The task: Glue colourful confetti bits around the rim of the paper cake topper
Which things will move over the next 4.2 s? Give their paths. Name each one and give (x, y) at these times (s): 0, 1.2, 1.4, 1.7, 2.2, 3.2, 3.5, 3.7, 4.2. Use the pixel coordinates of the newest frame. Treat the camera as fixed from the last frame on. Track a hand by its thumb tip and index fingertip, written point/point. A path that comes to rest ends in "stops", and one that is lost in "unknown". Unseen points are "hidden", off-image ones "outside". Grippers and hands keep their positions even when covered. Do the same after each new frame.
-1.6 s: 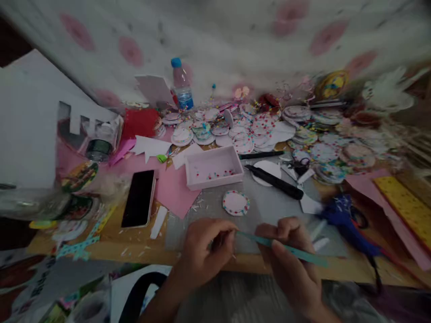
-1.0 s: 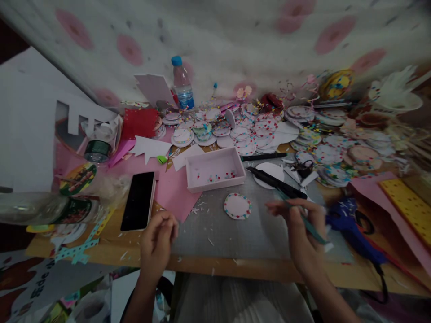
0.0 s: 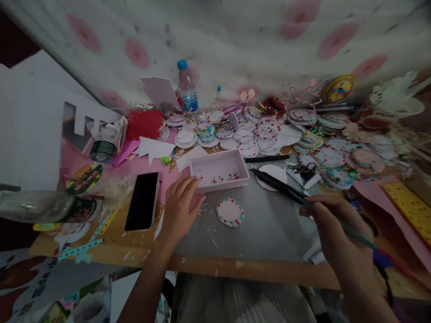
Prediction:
teal tweezers: hidden (249, 172) (249, 173) (250, 172) (250, 175) (259, 179) (266, 180) (278, 184) (260, 186)
left hand: (201, 198)/(203, 185) (168, 187)/(159, 168) (160, 184)/(136, 175) (160, 181)/(136, 172) (182, 183)/(170, 167) (203, 199)/(207, 196) (203, 198)/(206, 194) stops

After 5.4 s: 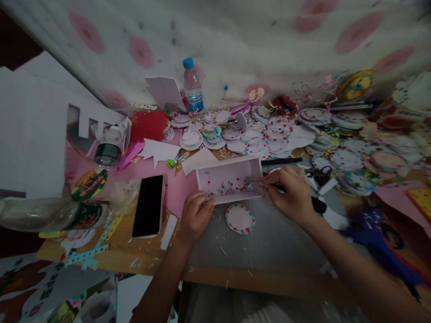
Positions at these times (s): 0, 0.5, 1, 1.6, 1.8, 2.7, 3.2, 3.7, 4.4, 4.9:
teal tweezers: (269, 184) (265, 174) (253, 173) (262, 173) (260, 176) (273, 169) (340, 215) (241, 274) (224, 271) (222, 269)
blue hot glue gun: (374, 238) (374, 238) (374, 238) (374, 238) (374, 238) (374, 238) (374, 238) (374, 238) (374, 238) (336, 242)
left hand: (212, 204)/(216, 199) (214, 204)/(217, 200) (225, 181)/(224, 175) (226, 181)/(228, 183) (230, 183)/(231, 186) (222, 183)/(226, 182) (227, 193)/(232, 193) (237, 247)/(242, 273) (229, 244)/(226, 272) (227, 245)/(223, 272)
right hand: (259, 182)/(264, 185) (261, 172)/(273, 174) (249, 170)/(262, 171) (258, 171)/(271, 172) (255, 175)/(268, 175) (270, 167)/(282, 170) (310, 207)/(333, 221) (276, 278)/(266, 275) (327, 247)/(329, 222) unknown

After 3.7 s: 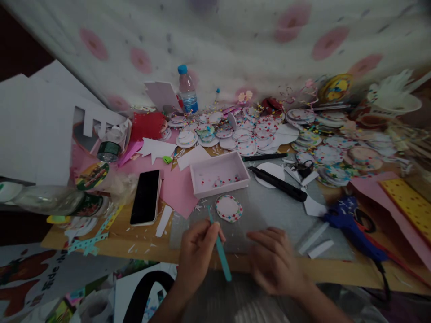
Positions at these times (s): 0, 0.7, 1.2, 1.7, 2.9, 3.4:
teal tweezers: (220, 245) (206, 245) (205, 244) (220, 243) stops
blue hot glue gun: (350, 224) (350, 224) (313, 226) (283, 227) (272, 223) (272, 223)
left hand: (217, 223)/(222, 245) (212, 223)/(209, 247) (210, 224)/(206, 247) (227, 233)/(215, 246) stops
right hand: (254, 253)/(244, 250) (302, 230)/(303, 206) unknown

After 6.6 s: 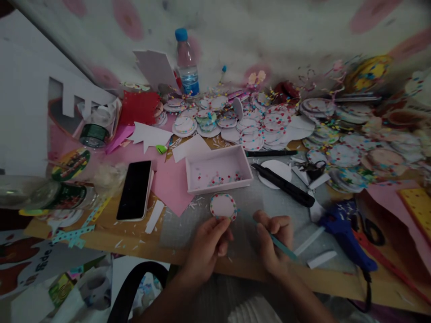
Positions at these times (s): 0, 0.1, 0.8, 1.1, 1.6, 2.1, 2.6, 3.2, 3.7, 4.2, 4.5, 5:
teal tweezers: (273, 240) (270, 239) (266, 241) (265, 240) (267, 238) (267, 239) (272, 241) (288, 231) (247, 199) (249, 204) (289, 211) (300, 205)
left hand: (232, 219)/(232, 226) (232, 217)/(231, 224) (231, 217)/(228, 223) (231, 217)/(227, 223) (231, 217)/(226, 225) (231, 217)/(226, 225) (233, 218)/(230, 225) (213, 201)/(215, 208) (215, 207)/(213, 216) (217, 207)/(215, 216) (195, 202)/(199, 202) (192, 198)/(201, 194)
right hand: (260, 224)/(270, 234) (258, 224)/(268, 235) (254, 226)/(264, 238) (254, 226)/(264, 239) (257, 226)/(268, 237) (257, 226)/(268, 238) (260, 226)/(271, 239) (286, 205)/(273, 225) (232, 202)/(235, 207) (235, 205)/(237, 212) (270, 195)/(257, 202) unknown

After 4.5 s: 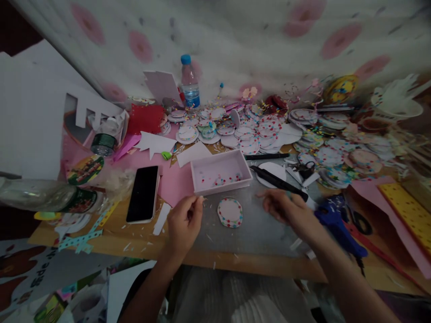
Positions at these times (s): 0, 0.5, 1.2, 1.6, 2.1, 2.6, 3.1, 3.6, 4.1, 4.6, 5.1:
teal tweezers: (286, 203) (295, 196) (310, 185) (283, 180) (252, 188) (242, 182) (277, 194) (281, 237) (278, 237) (275, 233) (247, 246)
left hand: (204, 199)/(206, 200) (199, 197)/(207, 193) (199, 198)/(208, 193) (199, 198)/(209, 192) (200, 198)/(208, 193) (199, 197)/(208, 192) (203, 190)/(207, 180) (231, 221)/(237, 226) (233, 234)/(240, 240) (231, 230)/(239, 238) (239, 223)/(249, 236)

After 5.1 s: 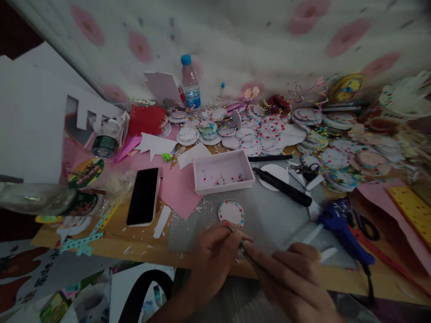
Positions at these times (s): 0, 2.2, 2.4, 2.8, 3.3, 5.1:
teal tweezers: (248, 255) (228, 258) (229, 250) (230, 249) (231, 250) (223, 264)
blue hot glue gun: (341, 225) (313, 253) (311, 251) (306, 250) (306, 251) hidden
left hand: (239, 230)/(251, 245) (235, 237)/(221, 260) (236, 243)/(221, 263) (237, 246)/(220, 263) (237, 246)/(220, 264) (228, 231)/(226, 259)
right hand: (262, 259)/(251, 259) (282, 244)/(284, 252) (281, 241)/(288, 258) (279, 244)/(283, 252) (279, 246)/(282, 252) unknown

